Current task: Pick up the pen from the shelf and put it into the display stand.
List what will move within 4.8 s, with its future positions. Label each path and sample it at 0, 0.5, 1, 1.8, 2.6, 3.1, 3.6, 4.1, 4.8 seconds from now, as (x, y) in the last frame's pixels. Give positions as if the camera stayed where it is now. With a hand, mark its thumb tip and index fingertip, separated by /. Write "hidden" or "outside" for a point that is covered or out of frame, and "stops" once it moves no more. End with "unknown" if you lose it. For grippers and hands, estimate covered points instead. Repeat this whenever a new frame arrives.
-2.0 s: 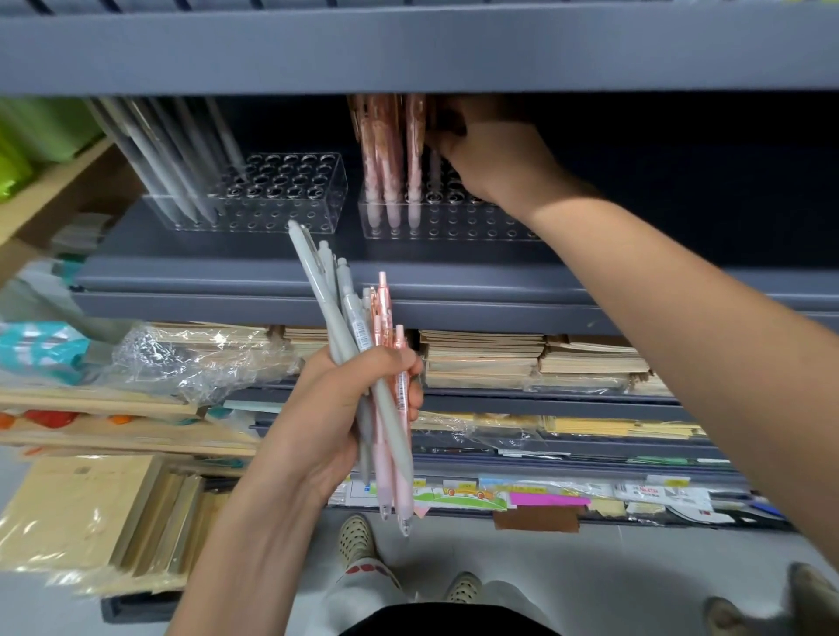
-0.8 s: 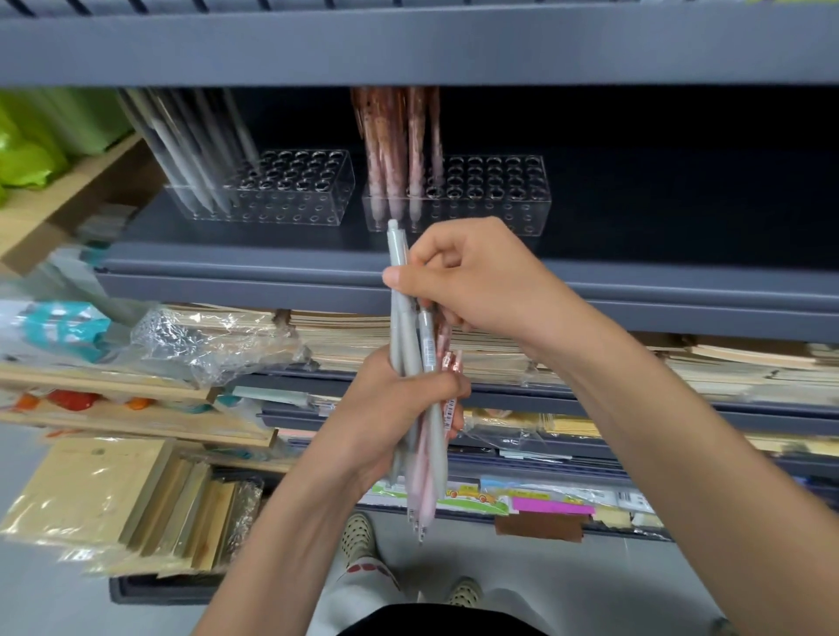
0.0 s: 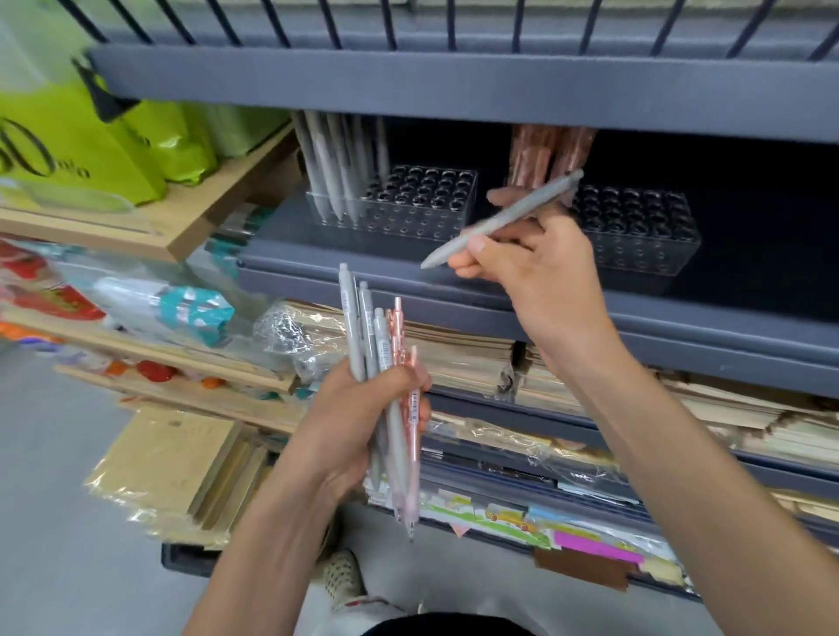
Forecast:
bunch of gray and pink pens: (385, 393) (252, 340) (232, 322) (245, 318) (394, 332) (474, 361) (466, 356) (428, 350) (409, 334)
light gray pen: (502, 219) (400, 138) (380, 144) (374, 153) (371, 154) hidden hidden hidden hidden
pink pen: hidden hidden hidden hidden (422, 293) (543, 264) (655, 179) (585, 182) (585, 182)
pink pen: hidden hidden hidden hidden hidden hidden (490, 400) (450, 393) (432, 377)
left hand: (435, 379)/(417, 367) (293, 326)/(291, 326) (265, 308)/(270, 302) (289, 302)/(286, 295) (435, 326)/(432, 315) (518, 357)/(518, 350) (509, 338)/(526, 337) (471, 334)/(479, 341) (451, 313)/(451, 312)
right hand: (477, 241)/(487, 207) (418, 146)/(413, 142) (388, 151)/(405, 154) (384, 164)/(395, 163) (426, 255)/(426, 264) (536, 260)/(540, 258) (696, 178)/(705, 159) (603, 166)/(601, 170) (611, 178)/(600, 166)

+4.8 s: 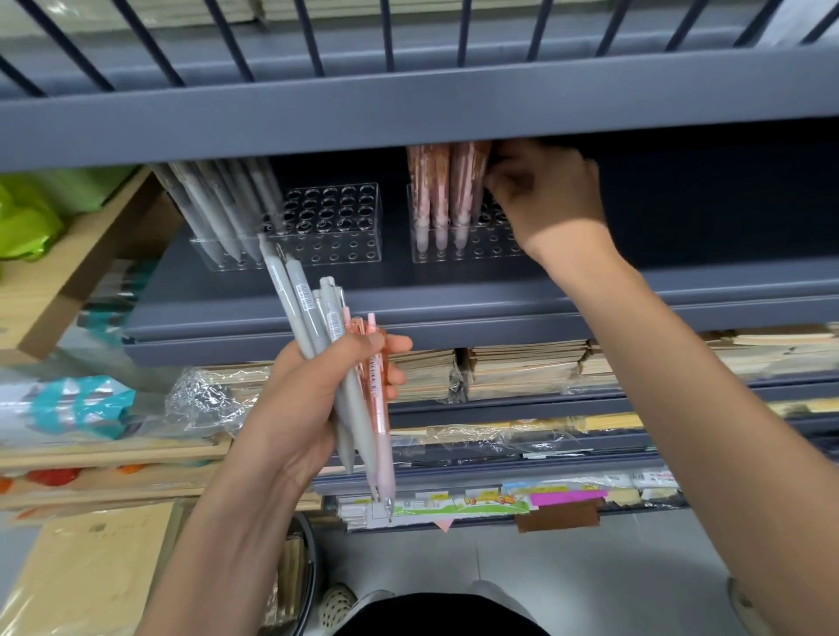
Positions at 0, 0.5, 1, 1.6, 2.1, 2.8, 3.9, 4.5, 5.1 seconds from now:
bunch of gray and pink pens: (345, 374) (363, 361) (417, 379) (391, 400) (345, 405) (317, 385) (277, 368) (334, 360) (349, 346)
pink pen: (380, 413) (411, 396) (474, 422) (586, 206) (519, 161) (485, 181) (480, 182) hidden hidden
pink pen: hidden hidden hidden hidden hidden hidden hidden (387, 386) (543, 312)
left hand: (384, 341)/(383, 338) (399, 326)/(417, 332) (450, 341)/(467, 344) (423, 360)/(430, 367) (375, 369)/(382, 373) (349, 352)/(362, 360) (318, 332)/(323, 344) (366, 325)/(370, 320) (376, 320)/(374, 316)
right hand: (504, 169)/(491, 159) (416, 432)/(438, 427) (476, 448)/(480, 455) (548, 248)/(552, 237) (537, 162)/(519, 167) (488, 176)/(491, 185) (508, 199)/(498, 183) (406, 425)/(396, 422) (538, 366)/(528, 360)

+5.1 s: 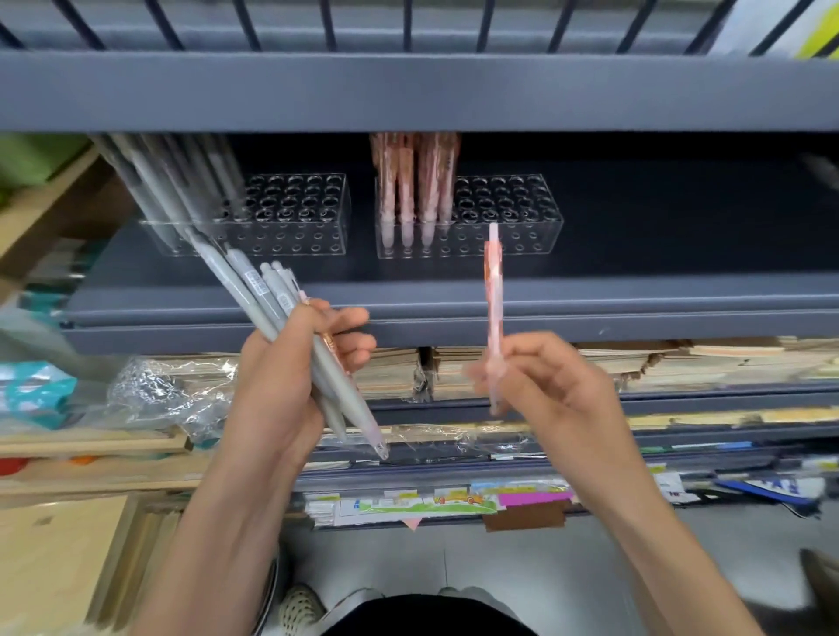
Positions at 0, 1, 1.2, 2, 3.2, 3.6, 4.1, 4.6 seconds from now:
bunch of gray and pink pens: (302, 341) (231, 360) (221, 361) (211, 353) (80, 366) (30, 385) (3, 378) outside
pink pen: (494, 315) (458, 184) (453, 187) (431, 185) hidden hidden hidden hidden
light gray pen: hidden hidden hidden (238, 375) (263, 276) (254, 264) (241, 156) (237, 171)
pink pen: hidden hidden hidden hidden (128, 416) (69, 442) (28, 444) (11, 447)
left hand: (332, 315)/(328, 311) (280, 332)/(265, 343) (269, 331)/(254, 339) (259, 316)/(244, 331) (111, 318)/(128, 339) (64, 339)/(83, 361) (36, 342)/(67, 361) (15, 339)/(59, 354)
right hand: (489, 370)/(482, 363) (457, 189)/(462, 200) (451, 199)/(451, 210) (273, 430)/(287, 429) (248, 345)/(246, 335) (227, 312)/(231, 312) (240, 181)/(229, 179) (238, 187)/(255, 186)

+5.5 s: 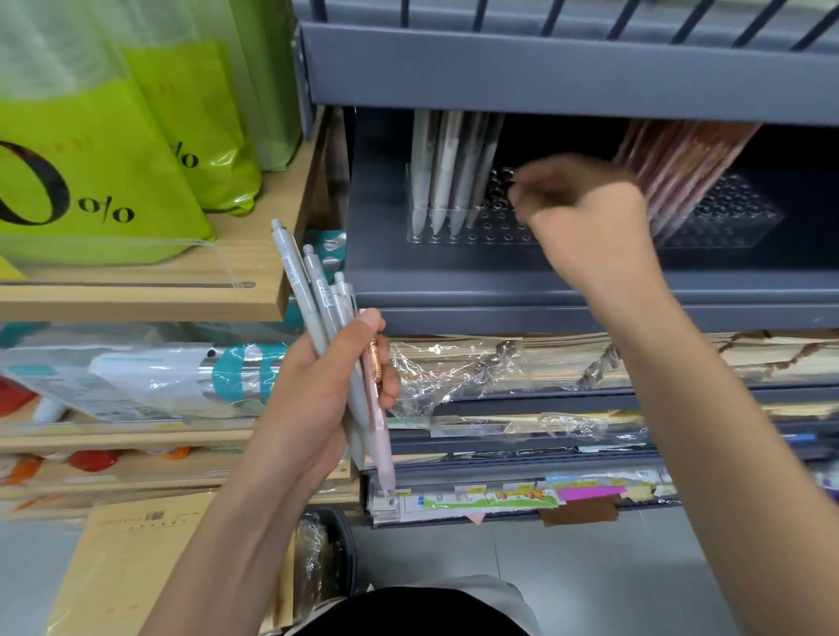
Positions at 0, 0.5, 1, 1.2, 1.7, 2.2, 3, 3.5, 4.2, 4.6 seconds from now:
bunch of gray and pink pens: (343, 354) (399, 336) (518, 341) (589, 343) (650, 368) (658, 384) (628, 381) (616, 375) (617, 361) (555, 347)
pink pen: (378, 413) (471, 398) (707, 331) (824, 279) (767, 147) (691, 152) (676, 163) (691, 162) (793, 167) hidden
pale gray pen: hidden hidden hidden hidden hidden hidden hidden (641, 403) (659, 393) (671, 292)
pale gray pen: hidden hidden hidden hidden hidden hidden hidden hidden (595, 314) (538, 319)
left hand: (380, 315)/(385, 334) (431, 295)/(440, 320) (534, 300)/(554, 315) (620, 285)/(602, 307) (664, 311)/(653, 320) (686, 326)/(653, 337) (648, 327)/(637, 340) (635, 317)/(624, 337) (624, 329)/(642, 339) (574, 330)/(563, 345)
right hand: (518, 191)/(509, 183) (461, 445)/(474, 431) (656, 399)/(670, 368) (764, 321)/(767, 311) (774, 158)/(750, 164) (690, 167)/(675, 167) (685, 162)/(674, 156) (692, 172)/(687, 170) (671, 336)/(674, 335) (699, 251)/(695, 255)

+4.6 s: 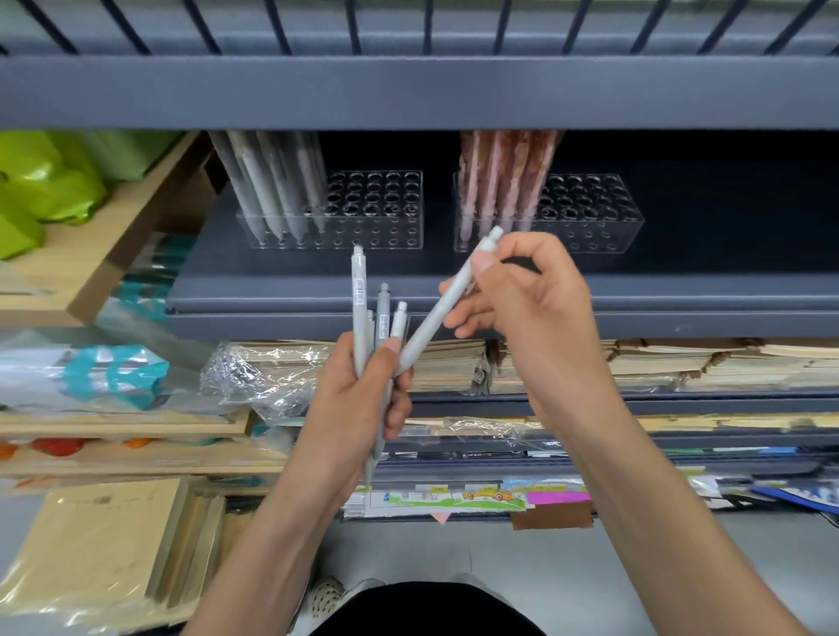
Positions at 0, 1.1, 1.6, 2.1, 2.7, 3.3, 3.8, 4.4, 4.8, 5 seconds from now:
bunch of gray and pink pens: (376, 354) (196, 351) (183, 360) (158, 377) (213, 373) (317, 373) (278, 371) (272, 360) (272, 340) (275, 333)
pale gray pen: (447, 302) (297, 170) (304, 172) (312, 176) (299, 181) stops
pale gray pen: hidden (186, 367) (171, 382) (147, 396) (216, 391) (364, 309) (397, 188) (335, 166) stops
darker gray pen: hidden hidden hidden hidden (223, 359) (330, 375) (294, 369) (290, 354) (291, 338) (296, 334)
light gray pen: hidden hidden hidden hidden hidden (316, 413) (287, 409) (275, 397) (272, 378) (278, 368)
pale gray pen: (359, 325) (173, 316) (156, 329) (128, 345) (177, 336) (300, 338) (254, 342) (251, 332) (247, 313) (249, 305)
left hand: (391, 337)/(393, 351) (199, 329)/(240, 344) (187, 339)/(220, 347) (173, 350)/(208, 376) (226, 350)/(255, 351) (335, 354)/(358, 367) (285, 339)/(323, 346) (282, 343)/(302, 352) (283, 326)/(297, 333) (285, 318)/(311, 326)
right hand: (476, 258)/(480, 263) (306, 144)/(325, 158) (303, 168)/(320, 177) (306, 174)/(330, 188) (261, 306)/(268, 310) (393, 238)/(399, 249) (403, 196)/(402, 188) (356, 139)/(361, 135) (351, 145)/(364, 131) (350, 145)/(360, 135)

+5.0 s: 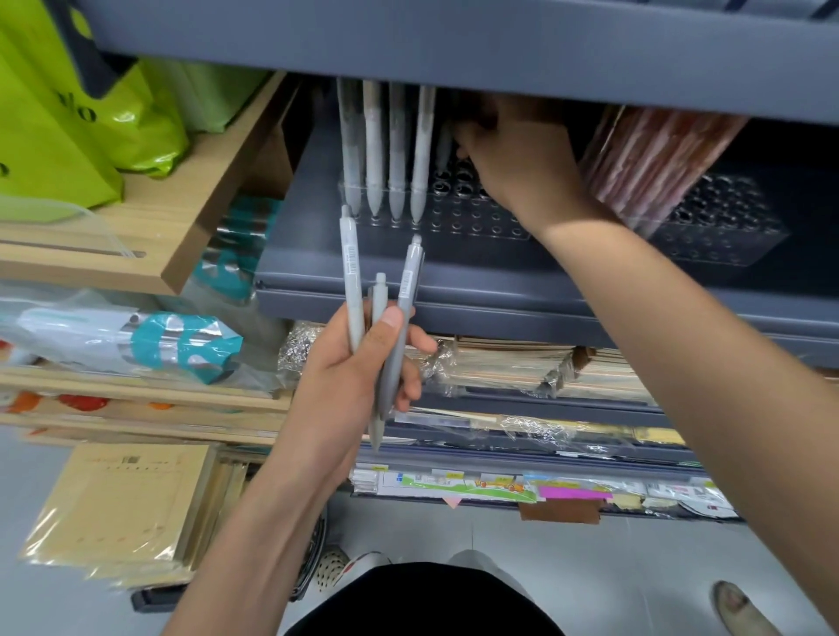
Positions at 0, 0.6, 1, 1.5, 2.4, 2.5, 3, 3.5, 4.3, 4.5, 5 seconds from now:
bunch of gray and pink pens: (378, 321) (400, 323) (383, 334) (368, 330) (389, 310) (400, 311) hidden hidden hidden hidden hidden
darker gray pen: (400, 325) (457, 273) (525, 183) (456, 138) (448, 135) (448, 135) (448, 135) (448, 135) hidden hidden hidden
light gray pen: (379, 361) (408, 361) (394, 362) (384, 357) (402, 317) (412, 314) (469, 260) (483, 142) (447, 144) stops
pale gray pen: (353, 288) (388, 293) (368, 303) (345, 302) (374, 299) (387, 297) (410, 301) (373, 310) (366, 270) (399, 265) (515, 163)
left hand: (394, 307)/(413, 316) (427, 315)/(450, 311) (404, 314)/(432, 293) (389, 318)/(392, 335) (391, 316)/(419, 315) (406, 317)/(430, 309) (424, 321)/(446, 332) (359, 316)/(386, 326) (355, 307)/(368, 287) (378, 305)/(384, 291) (388, 211)/(340, 153)
right hand: (462, 116)/(467, 104) (483, 222)/(480, 232) (533, 159)/(533, 168) (470, 108)/(475, 125) (438, 213)/(446, 234) (424, 250)/(440, 263) (456, 260)/(458, 260) (502, 130)/(489, 138) (467, 156)/(456, 156) (402, 248)/(400, 248) (549, 161)/(551, 143)

